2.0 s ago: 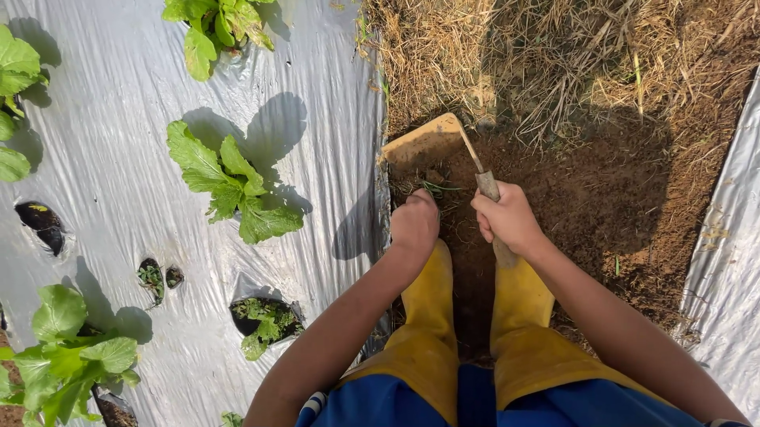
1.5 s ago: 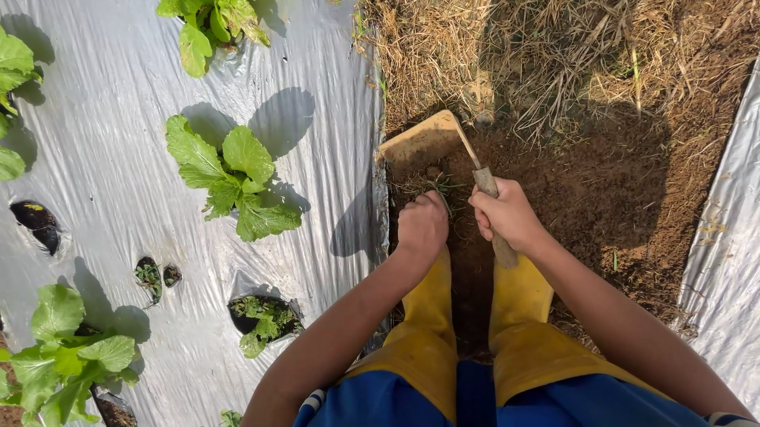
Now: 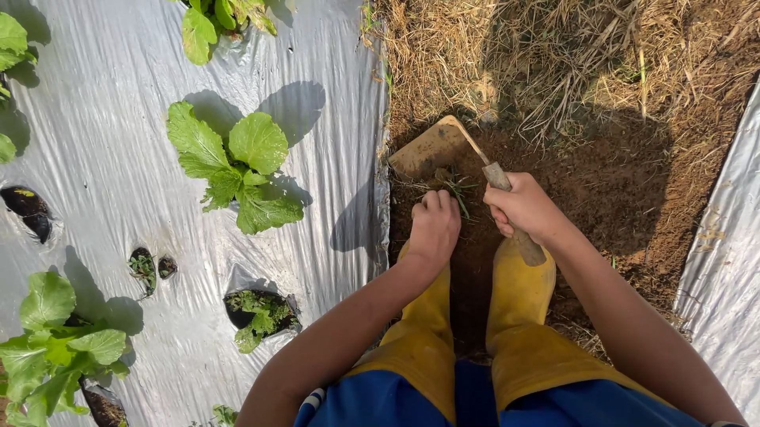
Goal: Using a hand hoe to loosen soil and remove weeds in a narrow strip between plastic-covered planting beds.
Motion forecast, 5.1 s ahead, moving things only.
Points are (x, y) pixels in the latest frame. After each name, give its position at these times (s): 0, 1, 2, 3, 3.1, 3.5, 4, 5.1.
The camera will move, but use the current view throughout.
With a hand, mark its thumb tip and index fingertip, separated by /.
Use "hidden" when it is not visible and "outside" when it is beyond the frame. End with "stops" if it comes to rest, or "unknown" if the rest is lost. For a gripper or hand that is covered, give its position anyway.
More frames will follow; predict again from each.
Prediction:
hand hoe with wooden handle: (437, 144) (453, 124) (462, 107) (451, 148) (461, 124) (444, 154) (439, 171) (487, 143)
clump of dry and green weeds: (442, 187) (452, 189) (453, 190) (465, 199) (466, 199) (467, 199) (471, 196) (472, 192)
left hand: (444, 215)/(437, 211) (444, 211)/(437, 208) (436, 214)/(436, 210) (453, 224)/(452, 213) stops
right hand: (483, 197)/(496, 214) (493, 190)/(495, 203) (511, 179)/(513, 189) (512, 204)/(520, 213) (512, 191)/(518, 201) (498, 201)/(509, 213) (500, 215)/(513, 222) (522, 208)/(524, 218)

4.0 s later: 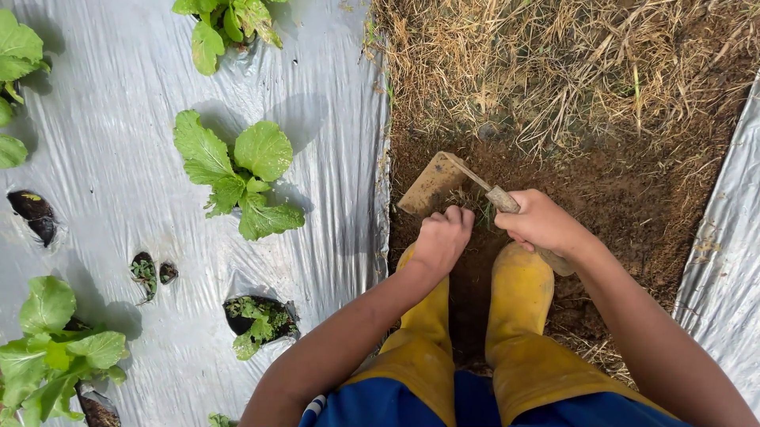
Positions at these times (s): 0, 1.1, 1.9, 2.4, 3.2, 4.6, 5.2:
hand hoe with wooden handle: (437, 179) (484, 153) (555, 125) (567, 133) (505, 192) (543, 131) (530, 141)
clump of dry and green weeds: (469, 205) (470, 201) (467, 203) (488, 224) (470, 229) (483, 234) (486, 235)
left hand: (449, 227)/(455, 218) (434, 223)/(451, 215) (444, 219)/(444, 203) (477, 244)/(498, 205) (452, 229)/(461, 226) (476, 256)/(478, 254) (483, 261)/(480, 258)
right hand: (496, 223)/(509, 231) (518, 217)/(521, 226) (549, 205)/(553, 212) (574, 210)/(576, 215) (526, 261)/(528, 263) (562, 216)/(566, 213) (549, 227)/(552, 222)

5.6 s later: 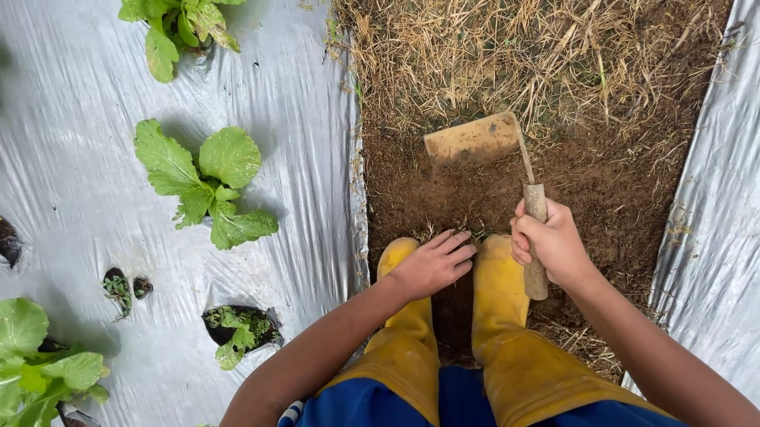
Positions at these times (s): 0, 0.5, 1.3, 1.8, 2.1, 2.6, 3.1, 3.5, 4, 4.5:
hand hoe with wooden handle: (481, 139) (520, 136) (506, 159) (544, 127) (482, 171) (455, 173) (438, 202) (506, 175) (480, 153) (534, 192)
clump of dry and green weeds: (465, 231) (465, 231) (465, 231) (464, 229) (460, 229) (460, 225) (453, 237) (475, 206) (478, 191) (520, 223)
left hand: (464, 265)/(463, 265) (461, 262)/(459, 262) (459, 258)/(458, 257) (456, 258)/(455, 257) (457, 258)/(457, 256) (457, 257)/(457, 255) (467, 279)/(461, 277) (456, 249)/(474, 242) (451, 243)/(465, 234) (461, 243)/(496, 232)
right hand: (516, 226)/(514, 220) (544, 217)/(547, 211) (527, 235)/(531, 232) (543, 212)/(548, 208) (510, 239)/(511, 234) (485, 242)/(486, 240) (501, 248)/(507, 254) (568, 246)/(578, 251) (527, 233)/(529, 228) (570, 282)/(572, 279)

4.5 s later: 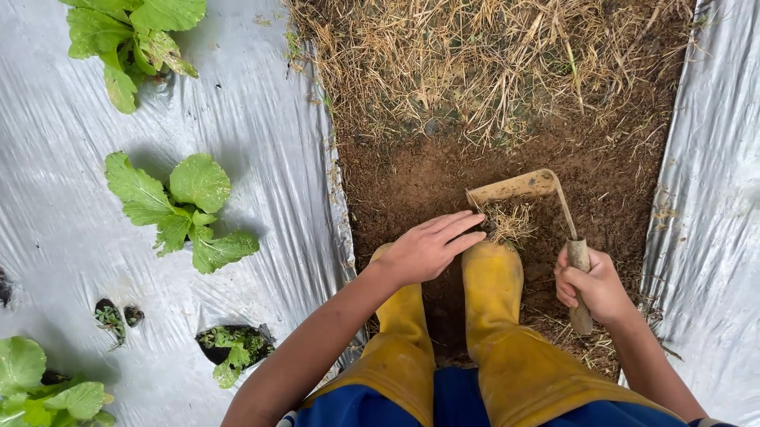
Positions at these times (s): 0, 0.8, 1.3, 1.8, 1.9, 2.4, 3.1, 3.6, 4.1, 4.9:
hand hoe with wooden handle: (520, 187) (501, 193) (526, 173) (535, 144) (537, 141) (536, 155) (629, 88) (624, 96) (626, 87) (584, 107)
clump of dry and green weeds: (506, 222) (519, 225) (525, 223) stops
left hand: (449, 245)/(482, 232) (474, 260)/(502, 256) (478, 249)/(503, 240) (477, 219)/(498, 215) (473, 216)/(493, 207) (467, 207)/(477, 206) (476, 203)/(486, 186) (474, 196)/(485, 183) (482, 196)/(496, 185) (478, 196)/(494, 187)
right hand: (562, 276)/(564, 274) (545, 271)/(545, 267) (553, 265)/(560, 263) (573, 232)/(580, 232) (563, 210)/(570, 211) (572, 204)/(565, 200) (591, 174)/(591, 180) (580, 183)/(580, 189) (578, 178)/(579, 180) (564, 187)/(568, 191)

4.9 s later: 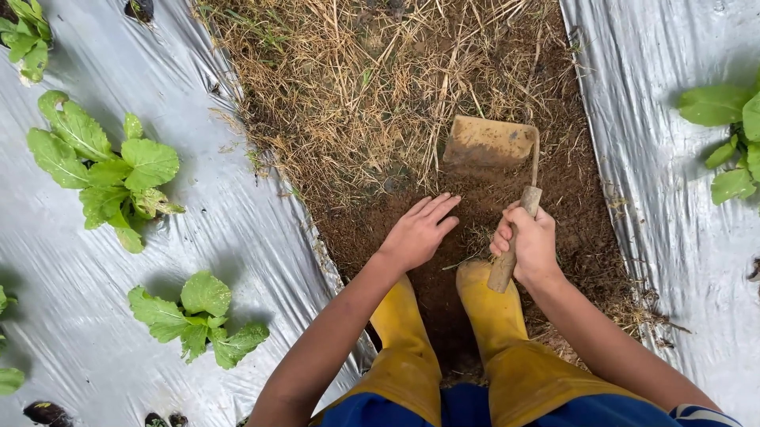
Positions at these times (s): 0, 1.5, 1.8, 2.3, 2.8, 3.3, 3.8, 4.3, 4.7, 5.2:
hand hoe with wooden handle: (496, 142) (458, 146) (452, 132) (447, 126) (444, 120) (474, 106) (493, 104) (484, 111) (465, 133) (454, 145)
left hand: (443, 232)/(454, 221) (422, 228)/(432, 219) (415, 230)/(423, 221) (414, 228)/(422, 222) (416, 230)/(422, 223) (416, 230)/(422, 222) (418, 229)/(424, 221) (419, 230)/(425, 224) stops
right hand: (504, 211)/(509, 213) (475, 211)/(478, 211) (462, 203)/(466, 204) (459, 201)/(462, 199) (456, 195)/(458, 195) (481, 188)/(485, 189) (495, 184)/(501, 188) (491, 191)/(493, 189) (481, 206)/(483, 207) (472, 215)/(473, 214)

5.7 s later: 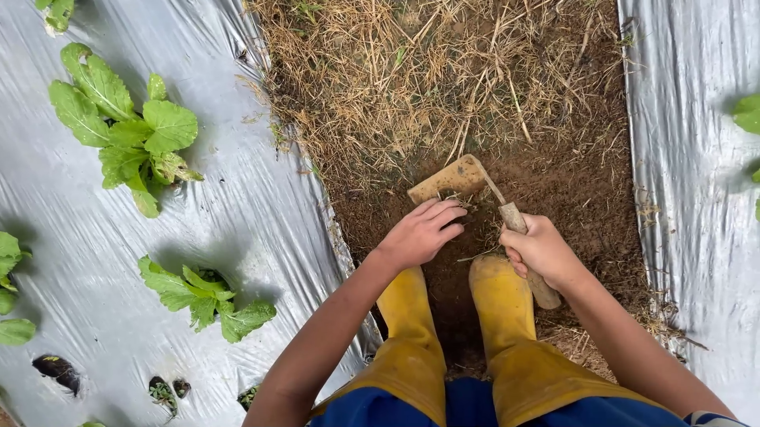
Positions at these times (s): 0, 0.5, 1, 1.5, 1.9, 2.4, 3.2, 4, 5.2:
hand hoe with wooden handle: (455, 179) (478, 180) (477, 175) (454, 177) (476, 165) (470, 180) (466, 117) (415, 145) (391, 143)
left hand: (454, 231)/(458, 230) (454, 226)/(464, 220) (458, 228)/(472, 222) (462, 222)/(482, 217) (445, 227)/(459, 224) (445, 225)/(454, 222) (388, 202)/(394, 187) (396, 212)/(402, 202) (393, 213)/(395, 207)
right hand: (503, 241)/(506, 248) (527, 250)/(526, 257) (520, 247)/(517, 249) (501, 257)/(497, 252) (502, 235)/(500, 231) (497, 233)/(496, 238) (491, 179)/(491, 187) (441, 205)/(442, 209) (424, 197)/(424, 200)

